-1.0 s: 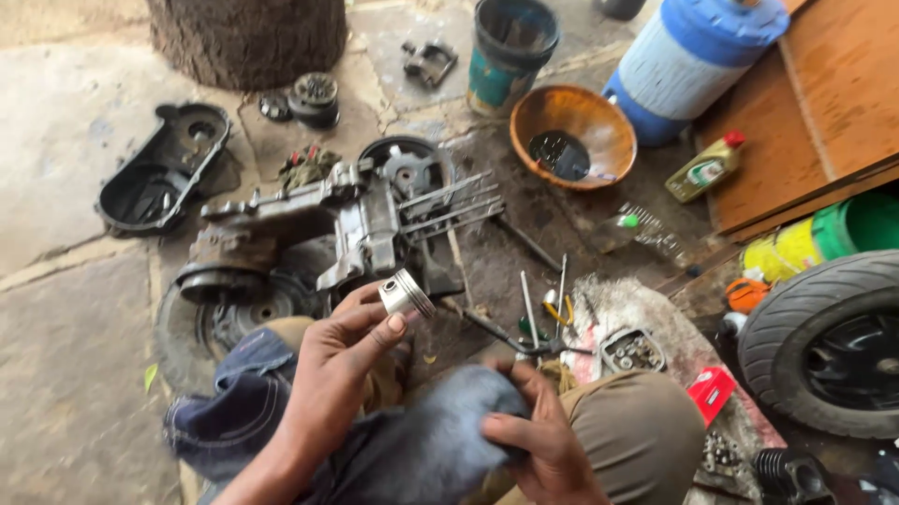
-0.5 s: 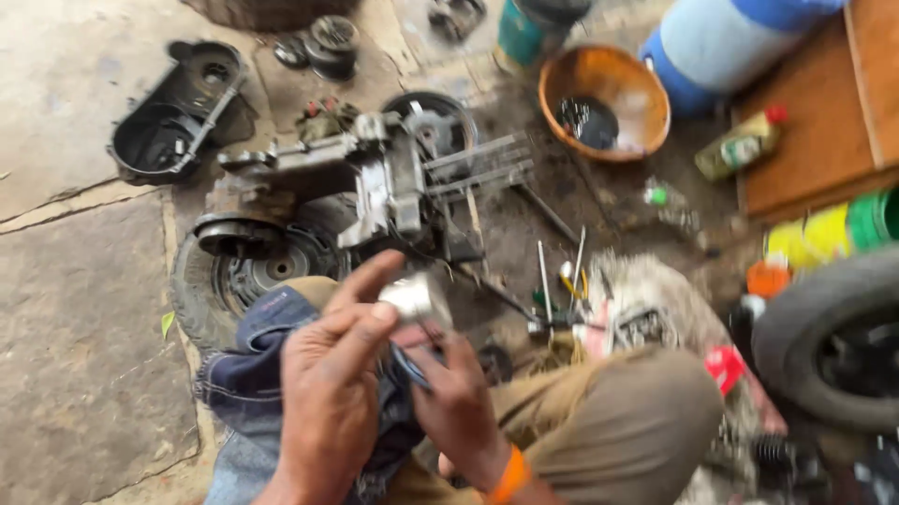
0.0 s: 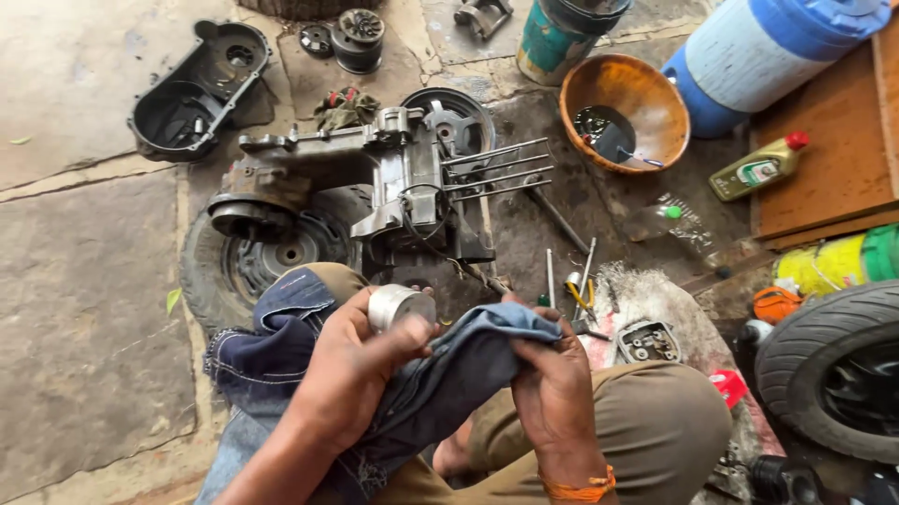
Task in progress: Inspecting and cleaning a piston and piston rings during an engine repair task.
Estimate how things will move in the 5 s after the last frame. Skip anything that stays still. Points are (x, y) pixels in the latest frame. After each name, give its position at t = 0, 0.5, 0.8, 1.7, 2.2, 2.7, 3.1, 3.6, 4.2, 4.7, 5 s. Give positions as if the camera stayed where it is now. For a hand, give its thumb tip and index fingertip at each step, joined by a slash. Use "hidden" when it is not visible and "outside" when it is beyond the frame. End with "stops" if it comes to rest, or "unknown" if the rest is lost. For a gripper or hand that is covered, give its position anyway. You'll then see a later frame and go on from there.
silver metal piston: (402, 311) (430, 360) (428, 347) (396, 304) (395, 311) (399, 299) (402, 291) (406, 286) (414, 300) (427, 338) (437, 356)
blue denim rag: (351, 386) (330, 378) (330, 372) (358, 353) (329, 376) (325, 375) (307, 369) (309, 387) (300, 379) (330, 350) (326, 355)
left hand: (404, 306)/(423, 303) (432, 389)/(429, 350) (437, 380)/(430, 343) (380, 297)/(410, 289) (374, 305)/(397, 296) (369, 302)/(382, 304) (370, 301)/(396, 296) (378, 291)/(399, 279) (389, 302)/(407, 301) (410, 345)/(415, 341) (418, 337)/(432, 348)
right hand: (514, 338)/(527, 306) (446, 338)/(449, 309) (462, 344)/(445, 331) (449, 365)/(468, 322) (461, 408)/(438, 364) (457, 399)/(438, 360) (410, 368)/(404, 327) (463, 336)/(451, 356) (420, 354)/(434, 348) (448, 327)/(451, 312) (474, 320)/(477, 292)

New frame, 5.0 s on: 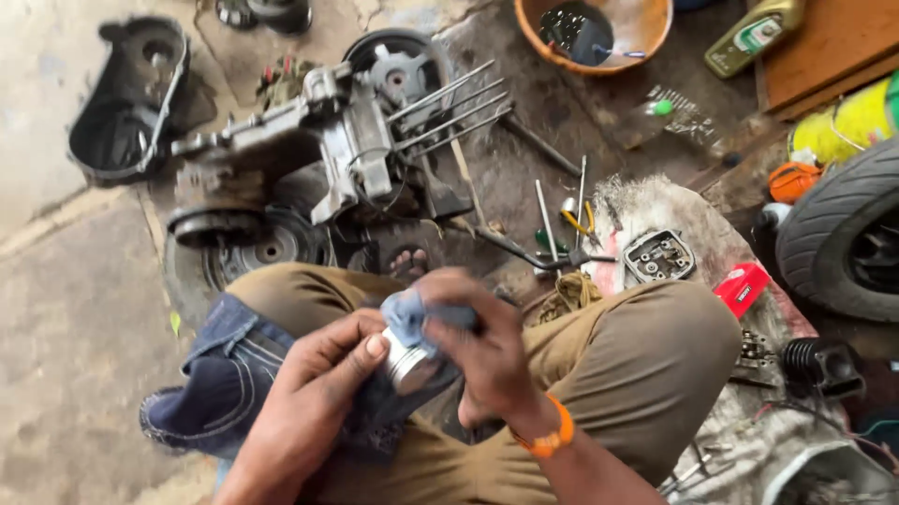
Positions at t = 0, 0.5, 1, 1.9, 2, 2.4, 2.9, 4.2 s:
silver metal piston: (409, 361) (374, 308) (377, 286) (358, 290) (361, 292) (366, 290) (363, 288) (364, 282)
blue denim rag: (288, 386) (330, 409) (260, 415) (293, 413) (303, 401) (311, 400) (309, 396) (339, 423)
left hand: (384, 346)/(404, 353) (326, 301)/(353, 312) (311, 299)/(339, 304) (334, 291)/(348, 278) (339, 295)/(353, 287) (347, 293)/(355, 289) (347, 294)/(357, 290) (313, 276)/(334, 280)
right hand: (444, 313)/(442, 283) (471, 374)/(473, 392) (375, 376)/(388, 339) (374, 330)/(373, 310) (385, 316)/(386, 302) (389, 306)/(424, 306) (396, 304)/(431, 318) (508, 406)/(515, 415)

